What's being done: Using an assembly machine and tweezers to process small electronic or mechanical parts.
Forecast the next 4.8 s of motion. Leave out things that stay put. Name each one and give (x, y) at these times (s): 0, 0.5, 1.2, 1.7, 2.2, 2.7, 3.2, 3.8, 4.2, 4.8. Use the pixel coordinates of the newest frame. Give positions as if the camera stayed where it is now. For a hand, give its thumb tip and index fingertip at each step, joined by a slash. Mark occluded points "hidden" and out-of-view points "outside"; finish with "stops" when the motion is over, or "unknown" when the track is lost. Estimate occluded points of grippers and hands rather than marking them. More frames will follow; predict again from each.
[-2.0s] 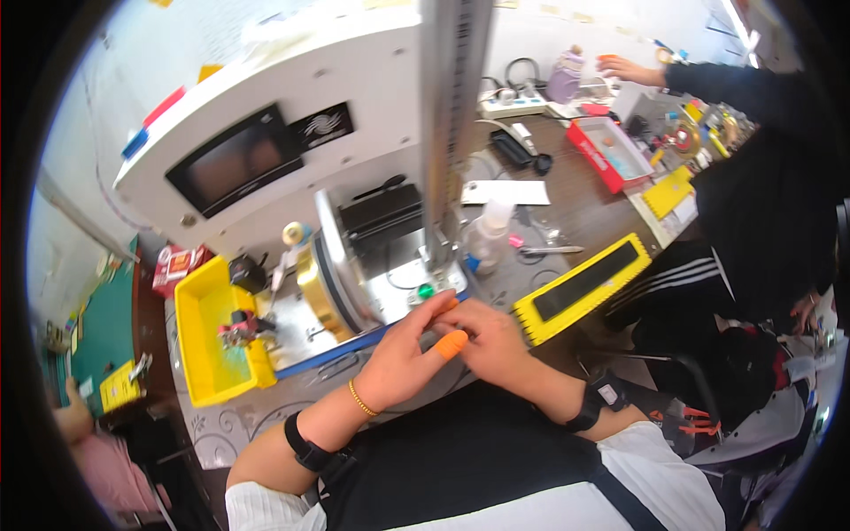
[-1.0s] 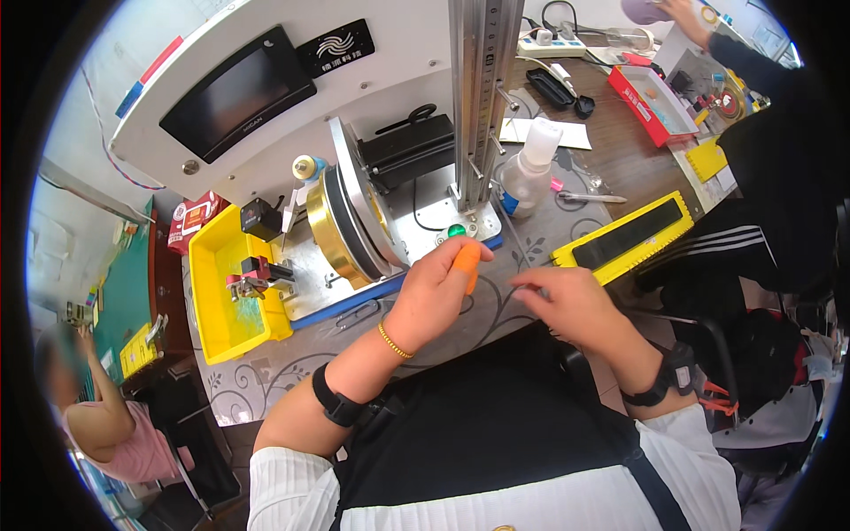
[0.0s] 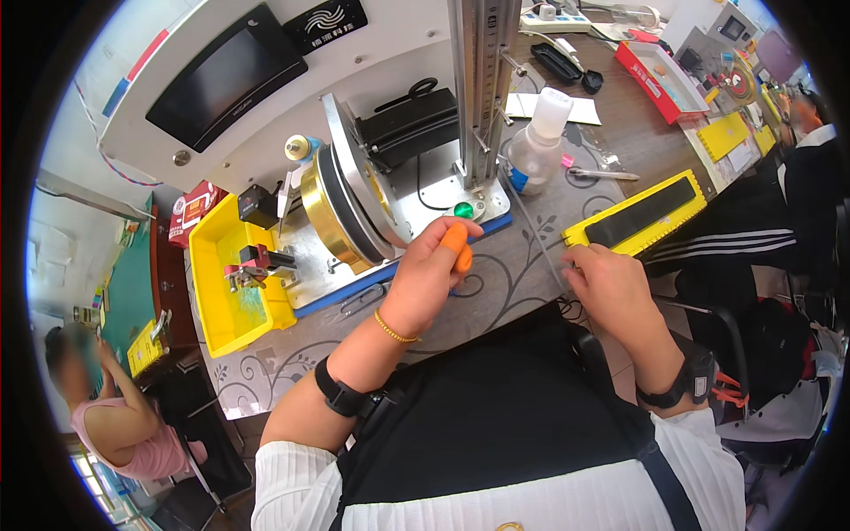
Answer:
left hand: (462, 229)/(481, 235) (466, 239)/(482, 241) (469, 247)/(481, 246) (478, 253)/(493, 242) (470, 266)/(488, 258) (480, 276)/(493, 272) (486, 280)/(497, 269) (487, 242)/(501, 231) (500, 239)/(518, 237) (517, 257)/(526, 265)
right hand: (568, 273)/(569, 265) (545, 238)/(559, 206) (505, 247)/(511, 243) (512, 266)/(514, 250) (555, 139)/(553, 125) (528, 144)/(528, 129) (543, 233)/(534, 203) (561, 230)/(546, 192) (580, 255)/(569, 244) (521, 297)/(510, 317)

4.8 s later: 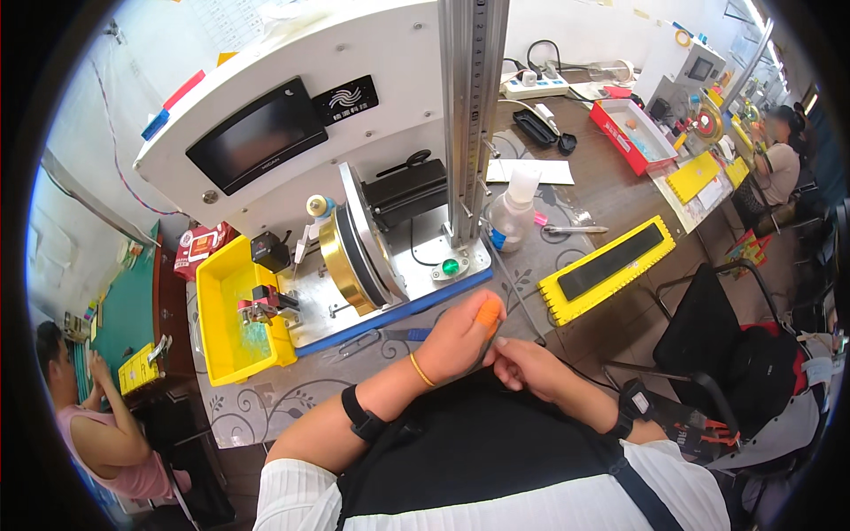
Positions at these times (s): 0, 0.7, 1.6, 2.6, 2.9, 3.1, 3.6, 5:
left hand: (495, 306)/(504, 313) (463, 326)/(465, 324) (380, 239)/(397, 229) (337, 301)/(334, 302) (320, 317)/(313, 309) (288, 332)/(286, 324) (348, 345)/(363, 341) (329, 297)/(349, 274)
right hand: (501, 342)/(492, 361) (493, 223)/(483, 224) (422, 196)/(413, 192) (364, 295)/(343, 278) (341, 298)/(336, 293) (303, 297)/(303, 292) (283, 289)/(287, 283) (315, 278)/(308, 275)

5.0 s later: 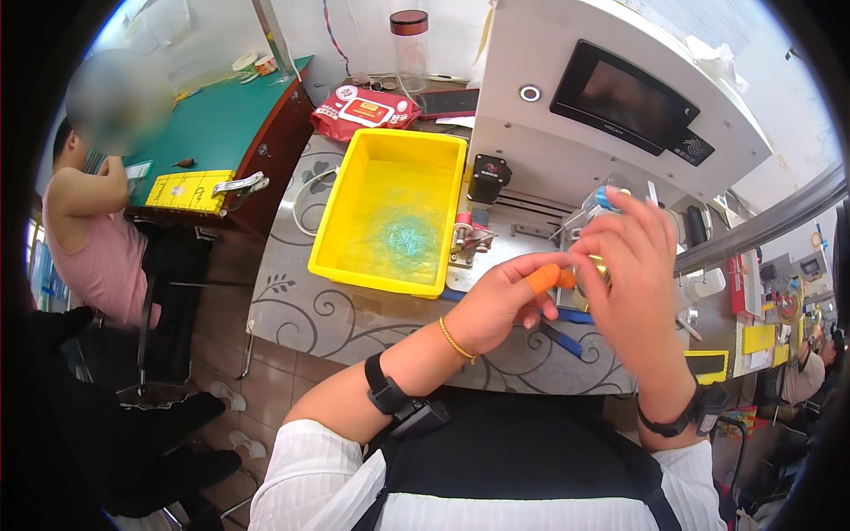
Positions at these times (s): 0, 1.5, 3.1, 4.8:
left hand: (551, 271)/(567, 259) (468, 251)/(485, 250) (425, 223)/(426, 227) (422, 230)/(422, 239)
right hand: (585, 256)/(589, 252) (519, 309)/(518, 285) (528, 373)/(545, 369) unknown

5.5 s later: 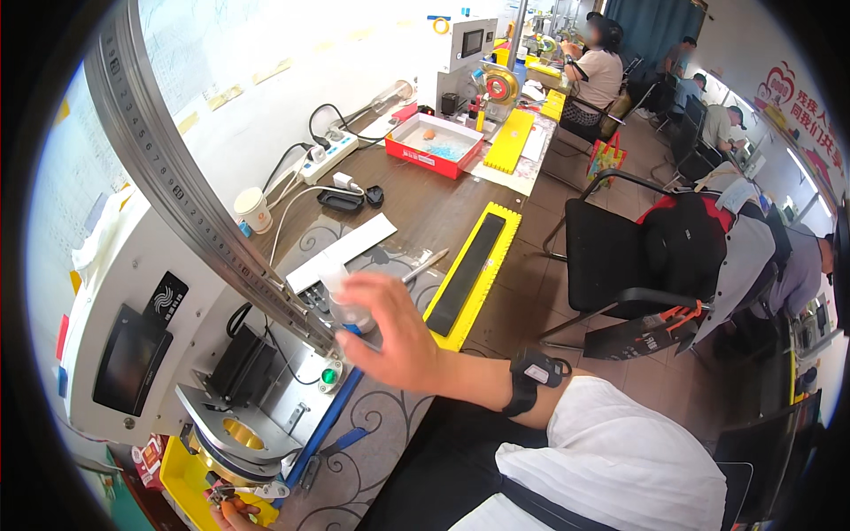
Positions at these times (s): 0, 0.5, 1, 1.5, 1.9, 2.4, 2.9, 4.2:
small white squeeze bottle with needle tip: (333, 277) (329, 281) (376, 237) (211, 438) (201, 446) (196, 434) (193, 432) (319, 297)
left hand: (223, 500)/(231, 496) (219, 500)/(226, 493) (232, 506)/(230, 496) (255, 495)/(248, 498) (253, 494)/(244, 498) (252, 493)/(243, 497) (252, 493)/(243, 498) (244, 507)/(240, 506)
right hand: (345, 342)/(343, 306) (331, 297)/(335, 263) (353, 271)/(363, 250) (221, 458)/(202, 412) (213, 464)/(190, 423) (202, 451)/(187, 410) (197, 452)/(182, 413) (331, 487)/(313, 476)

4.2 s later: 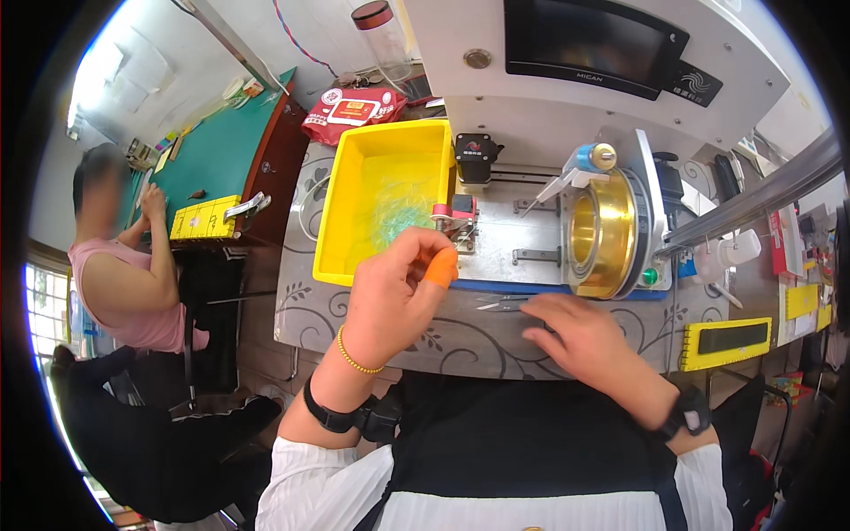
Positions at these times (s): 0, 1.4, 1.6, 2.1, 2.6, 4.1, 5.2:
metal tweezer-style snips: (503, 305) (512, 226) (512, 227) (511, 234) (508, 305) stops
left hand: (449, 261)/(447, 254) (498, 190)/(499, 190) (499, 190)/(499, 190) (484, 187)/(484, 185) (368, 202)/(366, 181) (458, 199)/(475, 171) (652, 288)/(643, 307)
right hand: (534, 337)/(535, 312) (518, 250)/(539, 248) (517, 247)/(537, 246) (514, 265)/(534, 255) (502, 268)/(502, 247) (567, 276)/(569, 250) (739, 241)/(735, 237)

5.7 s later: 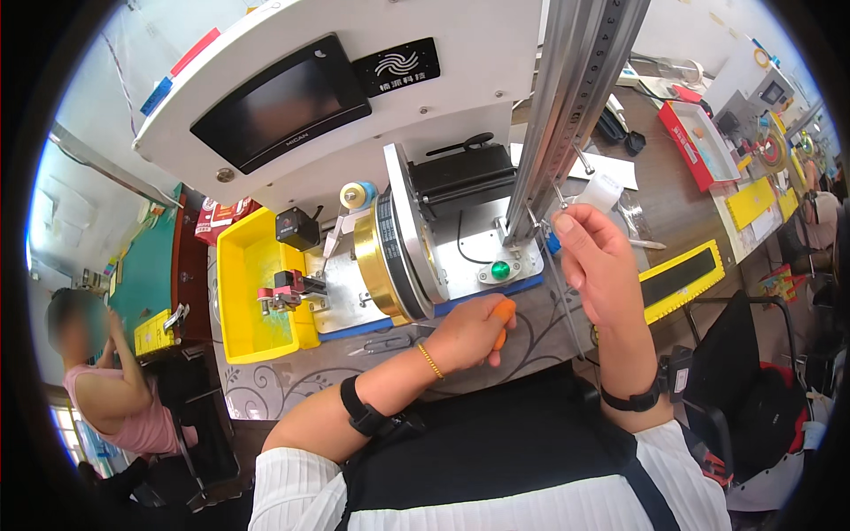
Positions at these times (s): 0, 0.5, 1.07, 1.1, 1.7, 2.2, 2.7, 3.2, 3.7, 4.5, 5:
left hand: (511, 306)/(509, 327) (518, 387)/(536, 363) (582, 350)/(607, 324) (582, 352)/(607, 324) (577, 358)/(607, 325) (582, 353)/(609, 322) (558, 224)/(605, 235) (531, 262)/(545, 285) (496, 303)/(506, 324) (427, 326)/(433, 333) (403, 256)/(426, 241)
right hand: (564, 219)/(554, 221) (749, 359)/(744, 369) (648, 329)/(654, 332) (645, 328)/(651, 331) (614, 344)/(624, 340) (673, 379)/(678, 380) (640, 183)/(633, 188) (609, 175)/(602, 177) (580, 225)/(578, 224) (535, 224)/(528, 228) (433, 232)/(424, 225)

